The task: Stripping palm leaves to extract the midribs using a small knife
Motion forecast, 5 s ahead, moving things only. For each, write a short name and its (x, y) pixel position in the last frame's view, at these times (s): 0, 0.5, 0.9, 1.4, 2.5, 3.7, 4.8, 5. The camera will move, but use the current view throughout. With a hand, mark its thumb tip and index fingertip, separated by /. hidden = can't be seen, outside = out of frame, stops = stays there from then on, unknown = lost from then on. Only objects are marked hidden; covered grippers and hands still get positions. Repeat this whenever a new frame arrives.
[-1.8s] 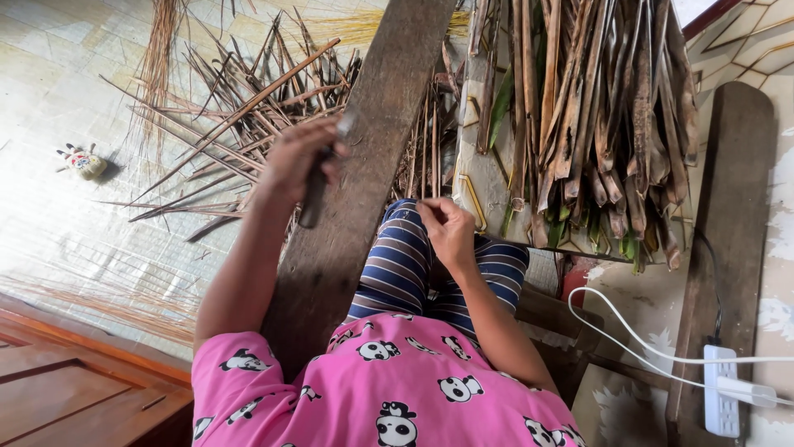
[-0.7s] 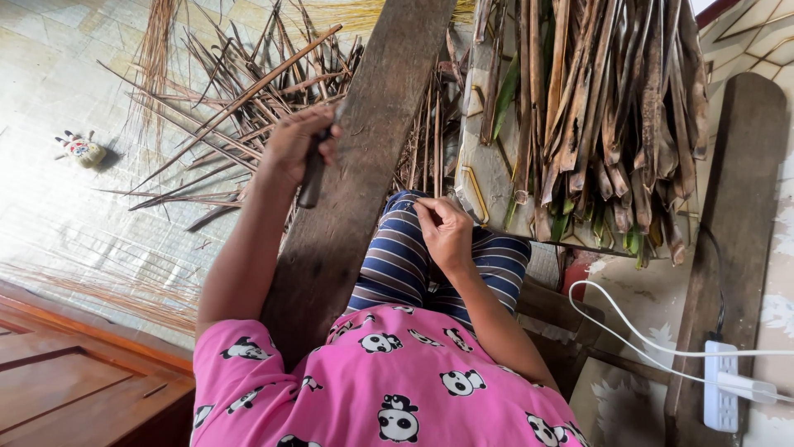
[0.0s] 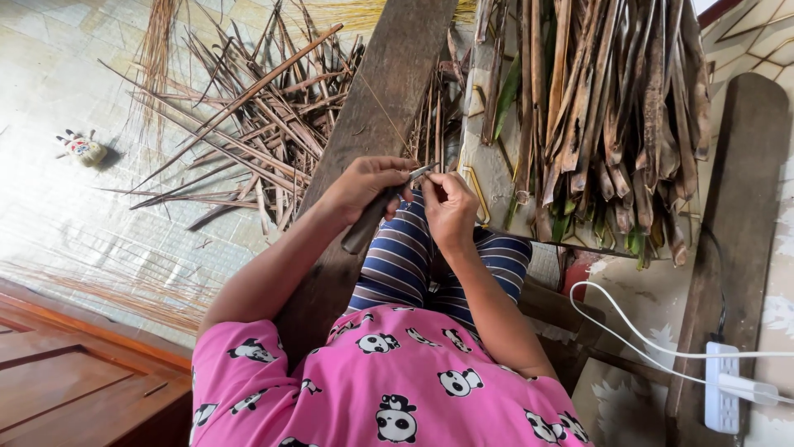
small knife with dark handle: (381, 206) (368, 193) (303, 139) (368, 195) (293, 134) (381, 206) (374, 208) (382, 213)
thin palm leaf midrib: (407, 149) (403, 156) (374, 164) (405, 146) (379, 152) (408, 151) (400, 151) (398, 155)
left hand: (403, 175)/(410, 165) (385, 158)/(390, 151) (302, 99)/(308, 90) (389, 161)/(395, 151) (280, 95)/(285, 86) (403, 175)/(409, 165) (395, 179)/(402, 170) (402, 188)/(408, 181)
right hand: (424, 176)/(425, 177) (423, 181)/(423, 184) (422, 201)/(421, 201) (424, 181)/(426, 180) (424, 204)/(427, 204) (423, 190)/(427, 191) (415, 195)/(418, 196) (416, 194)/(420, 194)

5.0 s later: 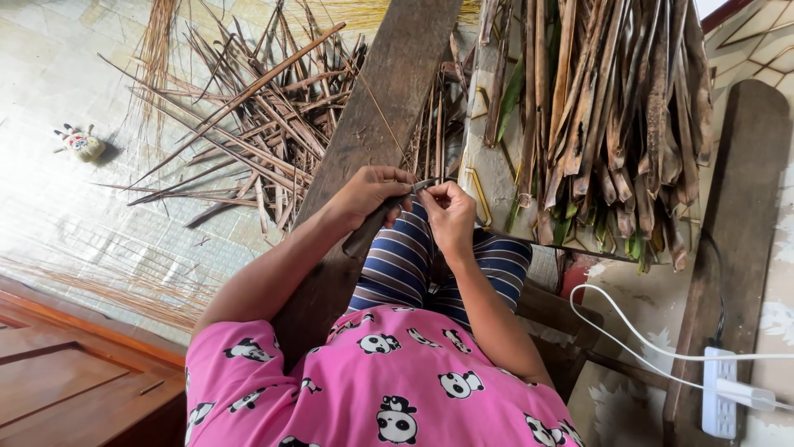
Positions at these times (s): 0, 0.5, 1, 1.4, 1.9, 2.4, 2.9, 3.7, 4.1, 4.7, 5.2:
small knife with dark handle: (385, 212) (337, 167) (377, 198) (384, 202) (376, 197) (343, 164) (368, 196) (327, 156) (378, 206) (343, 172) (380, 212)
thin palm leaf midrib: (402, 154) (388, 177) (412, 148) (414, 146) (407, 166) (391, 170) (410, 149) (387, 162) (407, 157) (390, 177) (415, 159)
left hand: (405, 188)/(411, 181) (345, 130)/(347, 121) (395, 168)/(399, 159) (397, 165)/(400, 154) (394, 164)/(398, 160) (352, 126)/(357, 122) (389, 162)/(397, 153) (330, 114)/(335, 104) (402, 177)/(408, 169) (353, 134)/(357, 127) (404, 184)/(413, 178)
right hand: (419, 194)/(423, 194) (415, 213)/(421, 212) (427, 184)/(432, 185) (430, 181)/(435, 185) (420, 191)/(426, 193) (422, 208)/(427, 210) (423, 182)/(426, 188) (419, 209)/(425, 211) (420, 187)/(423, 192) (418, 211)/(421, 213) (426, 188)/(429, 194)

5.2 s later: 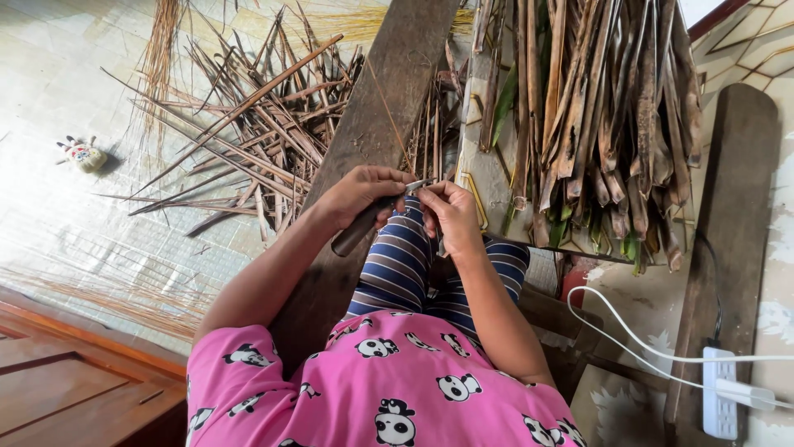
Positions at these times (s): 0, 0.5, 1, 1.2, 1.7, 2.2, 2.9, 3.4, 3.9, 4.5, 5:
small knife with dark handle: (375, 215) (362, 199) (351, 188) (376, 212) (348, 184) (366, 203) (324, 163) (376, 210) (371, 209) (347, 189) (361, 203)
thin palm leaf midrib: (408, 161) (398, 169) (408, 159) (407, 162) (390, 168) (413, 168) (393, 183) (409, 168) (404, 170) (389, 169) (411, 169)
left hand: (398, 187)/(406, 180) (383, 167)/(389, 161) (369, 150)/(377, 137) (399, 183)/(408, 175) (364, 147)/(368, 141) (388, 169)/(396, 159) (327, 122)/(331, 115) (399, 183)/(406, 176) (394, 177)/(400, 169) (366, 152)/(370, 149) (382, 164)/(388, 156)
right hand: (420, 190)/(423, 196) (417, 202)/(419, 206) (423, 190)/(423, 198) (422, 184)/(423, 191) (420, 208)/(422, 214) (426, 186)/(424, 195) (423, 218)/(425, 225) (425, 192)/(423, 201) (420, 192)/(417, 199) (418, 209)/(412, 213) (425, 190)/(418, 195)

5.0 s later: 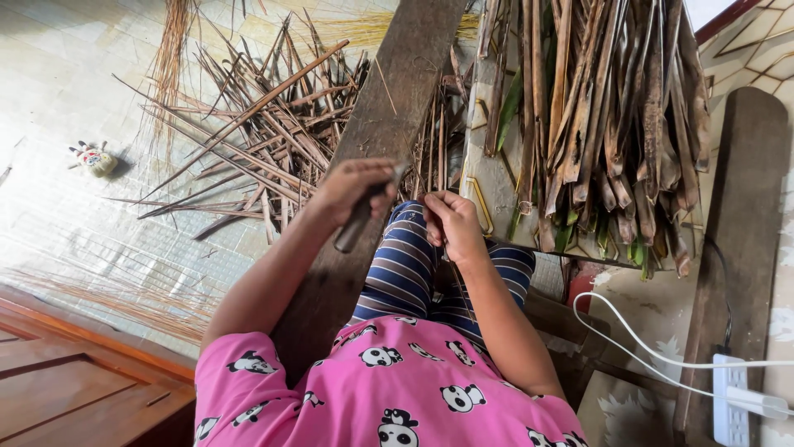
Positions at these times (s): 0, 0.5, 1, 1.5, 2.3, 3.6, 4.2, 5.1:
small knife with dark handle: (366, 207) (375, 209) (354, 191) (369, 204) (381, 214) (363, 200) (348, 181) (351, 180)
left hand: (387, 169)/(393, 161) (396, 181)/(400, 175) (369, 152)/(375, 137) (388, 173)/(394, 167) (403, 188)/(411, 183) (384, 169)/(390, 164) (358, 141)/(365, 129) (356, 139)/(361, 128)
right hand: (430, 195)/(423, 200) (423, 196)/(417, 202) (423, 200)/(417, 205) (422, 204)/(416, 209) (427, 198)/(422, 204) (423, 214)/(416, 220) (432, 207)/(424, 212) (439, 205)/(434, 205)

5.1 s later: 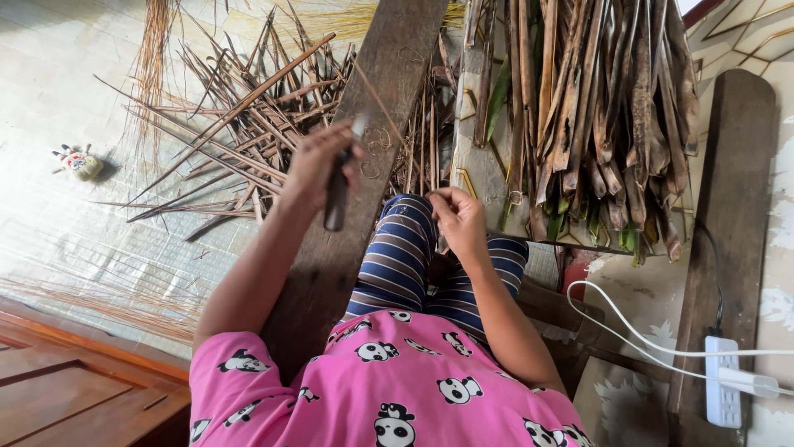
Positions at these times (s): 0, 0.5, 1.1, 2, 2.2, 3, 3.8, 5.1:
small knife with dark handle: (342, 174) (381, 208) (330, 165) (349, 180) (326, 161) (368, 200) (324, 159) (368, 207)
thin palm leaf midrib: (414, 161) (397, 164) (392, 171) (397, 158) (402, 155) (399, 153) (383, 171) (395, 167)
left hand: (347, 132)/(352, 121) (400, 179)/(407, 173) (336, 125)/(341, 121) (358, 140)/(365, 126) (323, 123)/(330, 110) (383, 164)/(391, 152) (318, 122)/(324, 117) (390, 181)/(397, 176)
right hand: (432, 197)/(427, 197) (422, 190)/(419, 188) (431, 206)/(430, 207) (431, 191)/(431, 188) (432, 194)/(432, 192) (424, 189)/(418, 189) (422, 213)/(416, 217) (418, 204)/(409, 211)

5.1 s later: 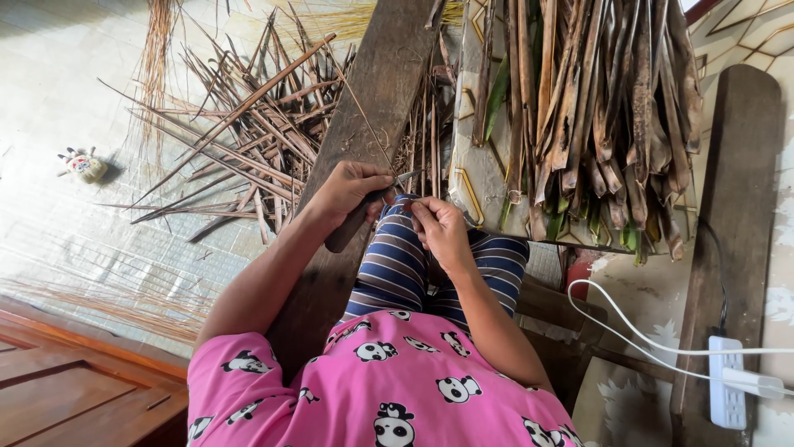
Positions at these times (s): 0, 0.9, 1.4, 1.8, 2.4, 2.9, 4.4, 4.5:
small knife with dark handle: (366, 207) (362, 205) (336, 181) (370, 209) (331, 169) (372, 214) (360, 186) (345, 173)
left hand: (388, 181)/(394, 177) (386, 176)/(393, 167) (347, 144)/(353, 140) (388, 178)/(395, 170) (333, 132)/(339, 125) (395, 184)/(401, 179) (371, 151)/(375, 144) (348, 135)/(353, 126)
right hand: (416, 204)/(407, 211) (419, 188)/(410, 197) (406, 205)/(401, 214) (417, 191)/(410, 193) (417, 211)/(408, 213) (421, 194)/(410, 199) (424, 199)/(419, 198) (424, 202)/(419, 203)

